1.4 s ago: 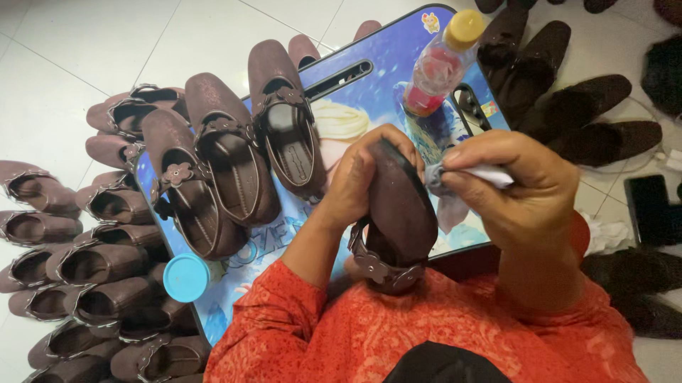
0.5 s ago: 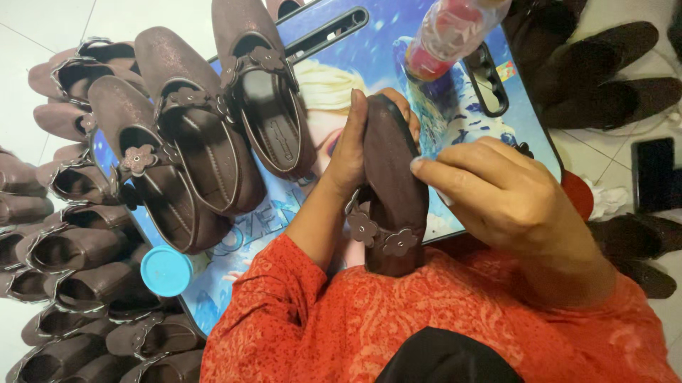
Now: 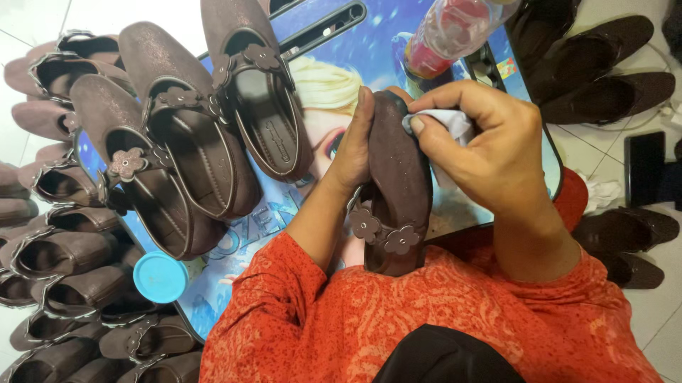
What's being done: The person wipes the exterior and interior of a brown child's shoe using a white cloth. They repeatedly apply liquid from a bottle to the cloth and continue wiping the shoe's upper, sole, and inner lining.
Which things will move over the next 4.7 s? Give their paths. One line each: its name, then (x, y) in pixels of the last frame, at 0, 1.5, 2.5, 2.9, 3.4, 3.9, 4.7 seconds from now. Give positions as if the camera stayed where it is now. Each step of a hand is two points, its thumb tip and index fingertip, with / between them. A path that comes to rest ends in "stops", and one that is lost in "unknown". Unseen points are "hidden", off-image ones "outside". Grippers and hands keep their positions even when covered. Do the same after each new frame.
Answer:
brown child's shoe with flower strap: (396, 184) (411, 183) (388, 171) (383, 175) stops
white cloth: (442, 124) (471, 118) (466, 145) (437, 164) (413, 218) (413, 239) (443, 231)
left hand: (358, 87)/(407, 108) (382, 96)/(420, 112) (352, 76)/(379, 67) (382, 101)/(371, 75) (370, 101)/(364, 75) (368, 99)/(366, 79) (368, 101)/(366, 81)
right hand: (417, 118)/(417, 104) (439, 126)/(445, 123) (442, 146)/(441, 136) (412, 165)/(417, 159) (397, 219)/(395, 205) (405, 240)/(399, 226) (421, 224)/(422, 217)

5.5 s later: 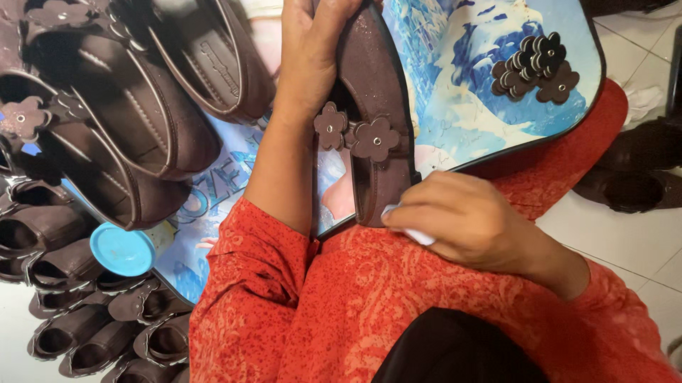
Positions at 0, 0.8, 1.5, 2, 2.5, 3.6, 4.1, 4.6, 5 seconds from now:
brown child's shoe with flower strap: (376, 110) (380, 110) (376, 112) (379, 114) (377, 115) (381, 100) (407, 91) (424, 90) (382, 77)
white cloth: (410, 229) (414, 259) (440, 171) (467, 178) (399, 207) (488, 100) (510, 84) (503, 85) (526, 89)
left hand: outside/(356, 3) outside outside outside outside outside outside outside (460, 176)/(409, 153)
right hand: (405, 235)/(398, 218) (410, 259)/(401, 245) (424, 174)/(419, 160) (445, 166)/(433, 159) (401, 210)/(392, 195) (463, 87)/(461, 70) (497, 75)/(492, 53) (489, 75)/(487, 58) (515, 82)/(515, 59)

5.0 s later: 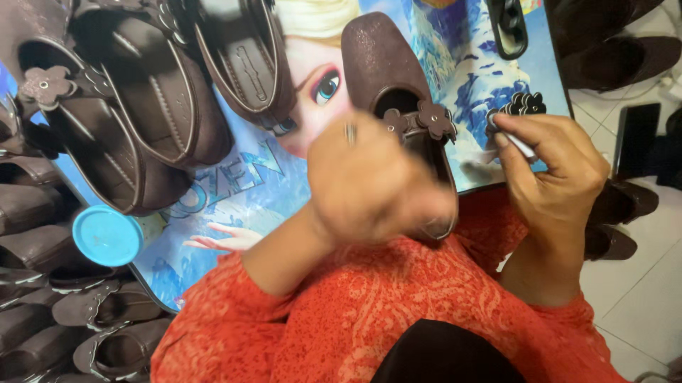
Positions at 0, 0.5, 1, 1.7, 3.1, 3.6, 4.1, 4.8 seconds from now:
brown child's shoe with flower strap: (400, 112) (402, 122) (394, 117) (402, 125) (403, 125) (398, 128) (394, 110) (402, 127)
white cloth: (514, 141) (485, 169) (550, 119) outside hidden (471, 156) (500, 175) (530, 194)
left hand: (460, 208)/(416, 182) (450, 252)/(440, 232) (445, 239)/(441, 211) (434, 243)/(400, 217) (439, 248)/(420, 224) (439, 253)/(413, 212) (439, 245)/(393, 227) (440, 259)/(405, 229)
right hand: (504, 135)/(507, 115) (475, 164)/(478, 150) (536, 97)/(542, 83) outside unknown

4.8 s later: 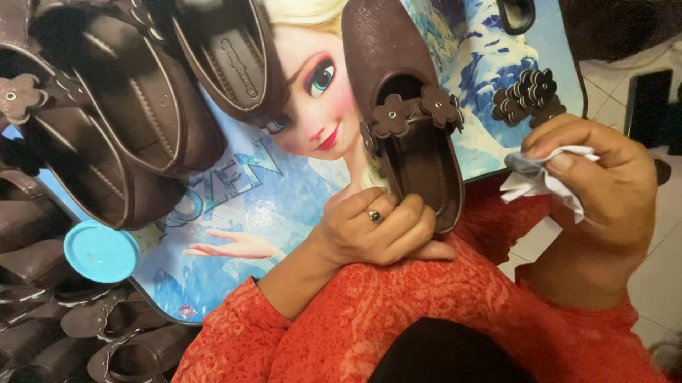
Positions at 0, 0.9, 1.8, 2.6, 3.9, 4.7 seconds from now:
brown child's shoe with flower strap: (405, 112) (364, 93) (350, 83) (431, 159) outside outside
brown child's shoe with flower strap: (226, 34) (226, 34) (226, 34) (226, 34) (190, 8) outside
white cloth: (546, 176) (510, 177) (456, 141) (498, 244) outside outside
left hand: (452, 249)/(414, 220) (350, 195)/(336, 151) (305, 179)/(307, 115) (430, 257)/(430, 245) (281, 128)/(228, 106) (285, 117)/(214, 79)
right hand: (544, 155)/(527, 153) (503, 169)/(508, 159) (437, 121)/(464, 127) (490, 286)/(484, 271) outside outside

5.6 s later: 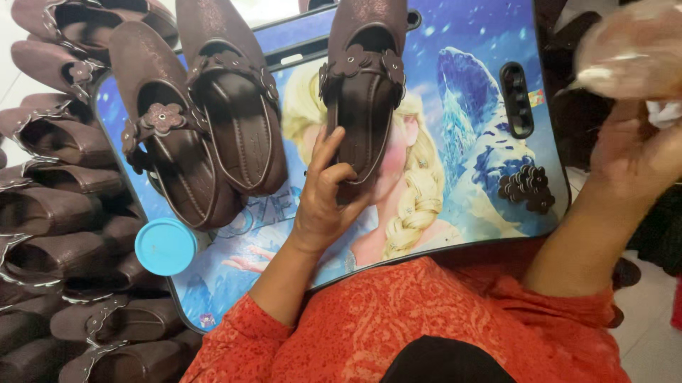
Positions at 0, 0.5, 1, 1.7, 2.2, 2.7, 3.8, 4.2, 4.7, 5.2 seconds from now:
brown child's shoe with flower strap: (362, 85) (365, 111) (367, 120) (387, 168) (375, 170) (367, 176) (366, 167) (364, 169) (372, 178) (396, 194)
white cloth: (665, 113) (647, 102) (617, 85) (523, 184) (458, 160) (420, 159) hidden hidden (462, 177) (437, 159)
plastic bottle with yellow cap: (631, 53) (575, 75) (514, 72) (505, 87) stops
left hand: (374, 187)/(351, 170) (329, 196)/(311, 172) (278, 179)/(310, 157) (344, 254)/(318, 234) (346, 275)/(298, 226) (353, 256)/(303, 217) (369, 257)/(310, 214) (367, 252)/(311, 214) (355, 250)/(322, 223) (375, 289)/(363, 252)
right hand: outside/(674, 68) (655, 111)/(656, 89) (598, 89)/(612, 48) (507, 166)/(515, 158) (447, 160)/(447, 141) (417, 166)/(417, 151) (355, 258)/(340, 250) (393, 225)/(393, 214) (470, 196)/(465, 187) (437, 171)/(441, 160)

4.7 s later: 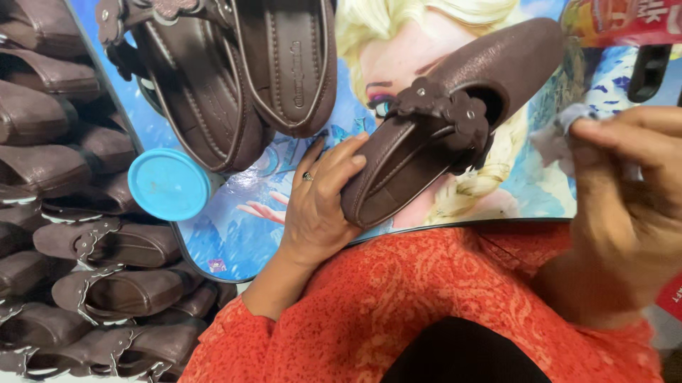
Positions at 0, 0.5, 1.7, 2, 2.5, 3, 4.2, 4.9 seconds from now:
brown child's shoe with flower strap: (453, 119) (468, 143) (473, 153) (460, 159) (447, 159) (442, 163) (417, 144) (423, 128)
white cloth: (565, 133) (522, 103) (501, 175) (499, 130) (551, 103) (582, 106) outside hidden
plastic bottle with yellow cap: (623, 19) (623, 19) (623, 19) (623, 19) (623, 19) (623, 19) (623, 19) outside
left hand: (385, 200)/(358, 166) (401, 245)/(401, 206) (395, 231)/(383, 220) (392, 232)/(380, 216) (380, 233)/(371, 204) (367, 231)/(375, 223) (354, 207)/(344, 160) (357, 213)/(323, 147)
right hand: (564, 160)/(568, 149) (514, 118)/(530, 104) (490, 182)/(493, 176) (522, 144)/(519, 130) (546, 112)/(558, 96) (591, 118)/(597, 100) outside outside

